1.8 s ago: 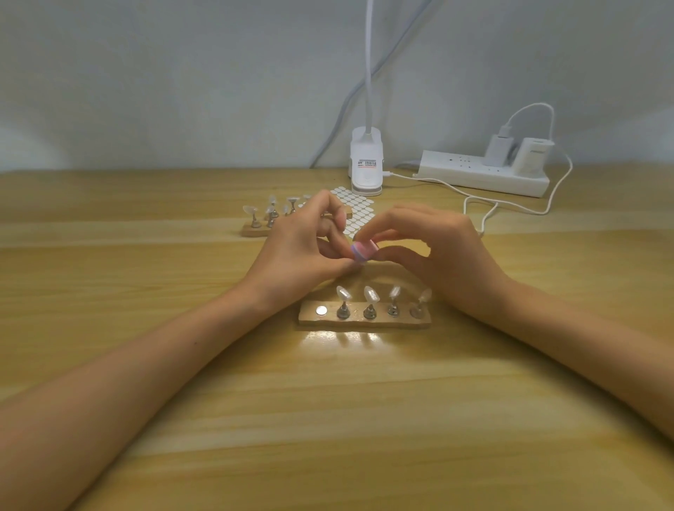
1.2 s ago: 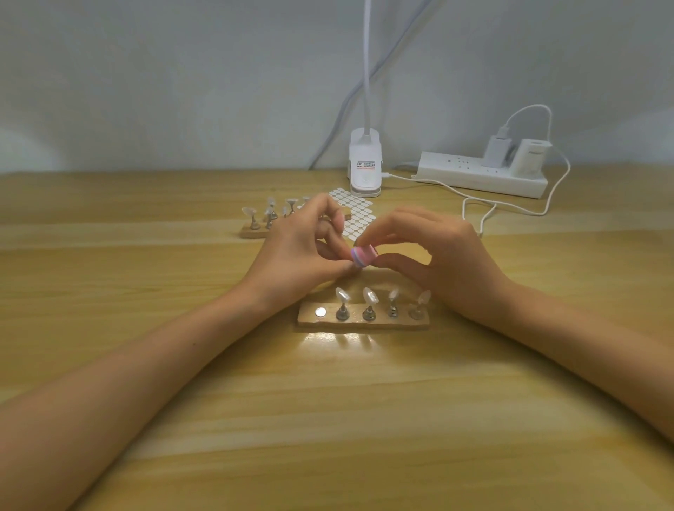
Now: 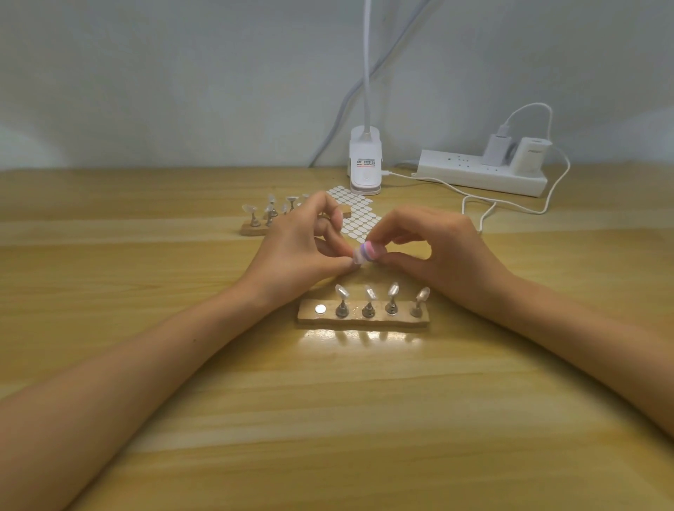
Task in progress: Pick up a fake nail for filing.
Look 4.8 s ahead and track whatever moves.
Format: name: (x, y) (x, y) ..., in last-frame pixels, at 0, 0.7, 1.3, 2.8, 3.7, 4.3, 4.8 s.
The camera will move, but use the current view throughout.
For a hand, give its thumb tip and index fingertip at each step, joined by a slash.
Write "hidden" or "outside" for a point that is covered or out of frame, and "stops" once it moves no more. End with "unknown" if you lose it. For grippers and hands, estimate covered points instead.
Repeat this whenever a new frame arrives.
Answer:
left hand: (364, 260)/(335, 234) (361, 261)/(334, 234) (358, 260)/(334, 234) (358, 261)/(335, 234) (358, 269)/(351, 215) (361, 267)/(352, 219) (359, 267)/(345, 222)
right hand: (370, 253)/(374, 246) (370, 255)/(375, 247) (368, 251)/(372, 244) (376, 261)/(378, 257) (378, 256)/(375, 242) (371, 250)/(365, 231) (366, 251)/(358, 234)

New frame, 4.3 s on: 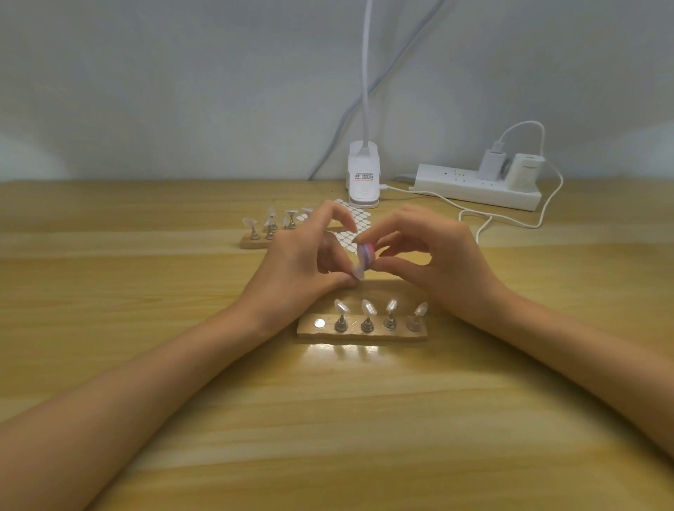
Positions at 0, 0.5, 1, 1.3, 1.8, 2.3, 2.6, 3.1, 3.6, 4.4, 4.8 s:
left hand: (360, 280)/(351, 233) (358, 280)/(345, 236) (358, 282)/(341, 243) (359, 282)/(341, 244) (358, 282)/(338, 246) stops
right hand: (370, 264)/(364, 245) (365, 265)/(357, 248) (365, 262)/(374, 256) (359, 261)/(369, 257) (363, 263)/(368, 256) (362, 267)/(371, 254) (365, 266)/(371, 252) (365, 261)/(373, 249) (363, 266)/(373, 259) stops

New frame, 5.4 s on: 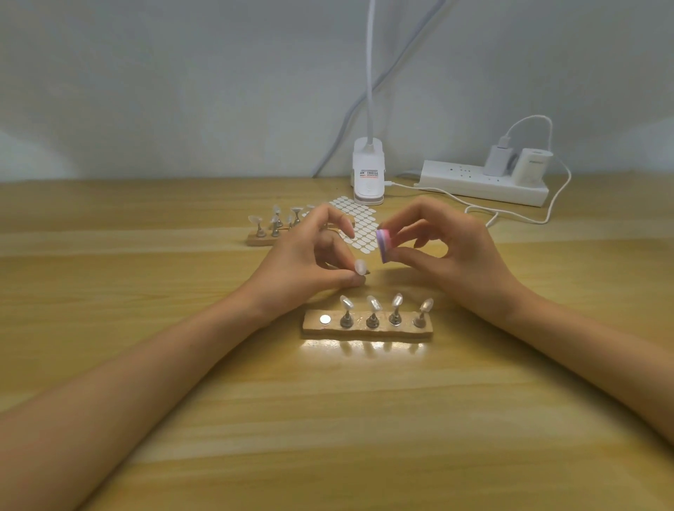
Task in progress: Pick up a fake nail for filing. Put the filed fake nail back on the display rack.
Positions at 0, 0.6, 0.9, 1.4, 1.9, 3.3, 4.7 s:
pink and purple nail buffer block: (384, 244) (379, 254) (379, 255) (395, 234) (392, 238) (383, 249) (367, 255)
wide fake nail on metal stand: (361, 269) (328, 301) (328, 309) (341, 301) stops
narrow fake nail on metal stand: (347, 310) (347, 310) (347, 310) (347, 310) (360, 300) (355, 252) (364, 268)
left hand: (362, 280)/(348, 242) (330, 314)/(357, 257) (335, 331)/(363, 268) (369, 312)/(369, 265) (371, 309)/(382, 264) (363, 259)/(350, 217) (360, 272)/(351, 235)
right hand: (383, 245)/(387, 237) (383, 252)/(380, 241) (384, 253)/(380, 241) (399, 239)/(396, 218) (397, 242)/(393, 221) (381, 255)/(382, 234) (373, 257)/(374, 243)

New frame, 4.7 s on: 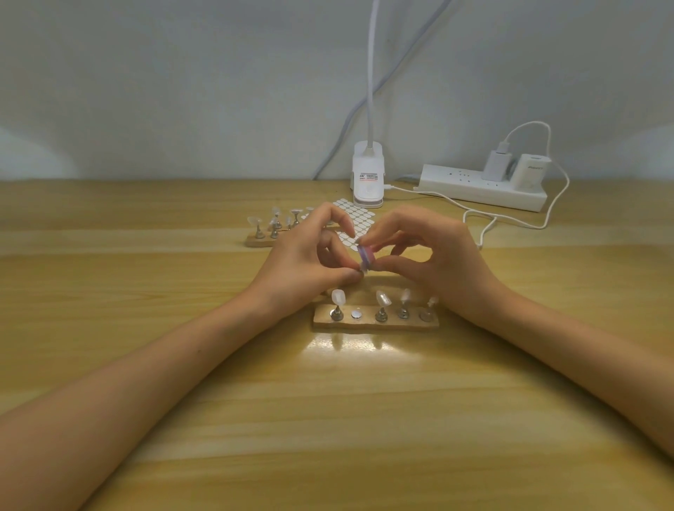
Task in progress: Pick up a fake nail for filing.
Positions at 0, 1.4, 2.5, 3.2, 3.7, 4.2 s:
right hand: (371, 260)/(373, 245) (372, 261)/(375, 246) (369, 263)/(374, 248) (365, 263)/(374, 252) (367, 262)/(369, 247) (366, 265)/(359, 249)

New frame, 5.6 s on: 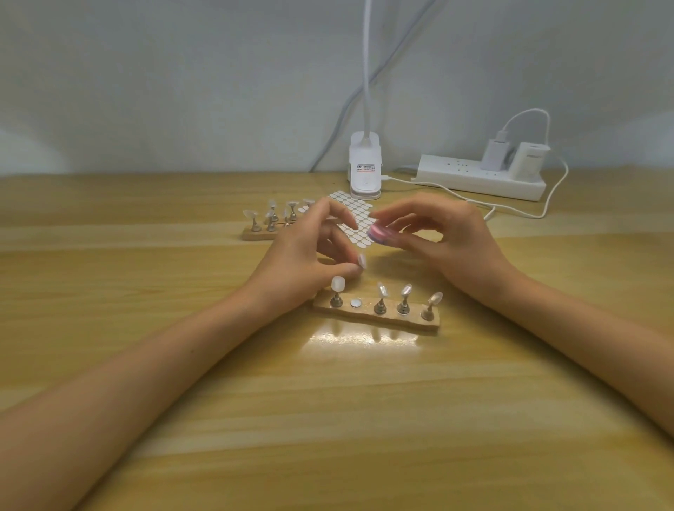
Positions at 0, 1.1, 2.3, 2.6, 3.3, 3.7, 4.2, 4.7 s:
pink and purple nail buffer block: (380, 234) (366, 251) (348, 269) (373, 233) (373, 237) (374, 234) (365, 250) (374, 247)
left hand: (359, 271)/(352, 232) (357, 269)/(343, 226) (362, 266)/(335, 229) (362, 261)/(336, 225) (361, 256)/(333, 225) (357, 256)/(329, 224) (356, 262)/(329, 232) (359, 267)/(333, 236)
right hand: (380, 235)/(376, 218) (370, 257)/(363, 247) (363, 262)/(353, 249) (375, 236)/(370, 216) (374, 240)/(371, 227) (371, 241)/(372, 231) (369, 249)/(372, 241) (372, 251)/(374, 244)

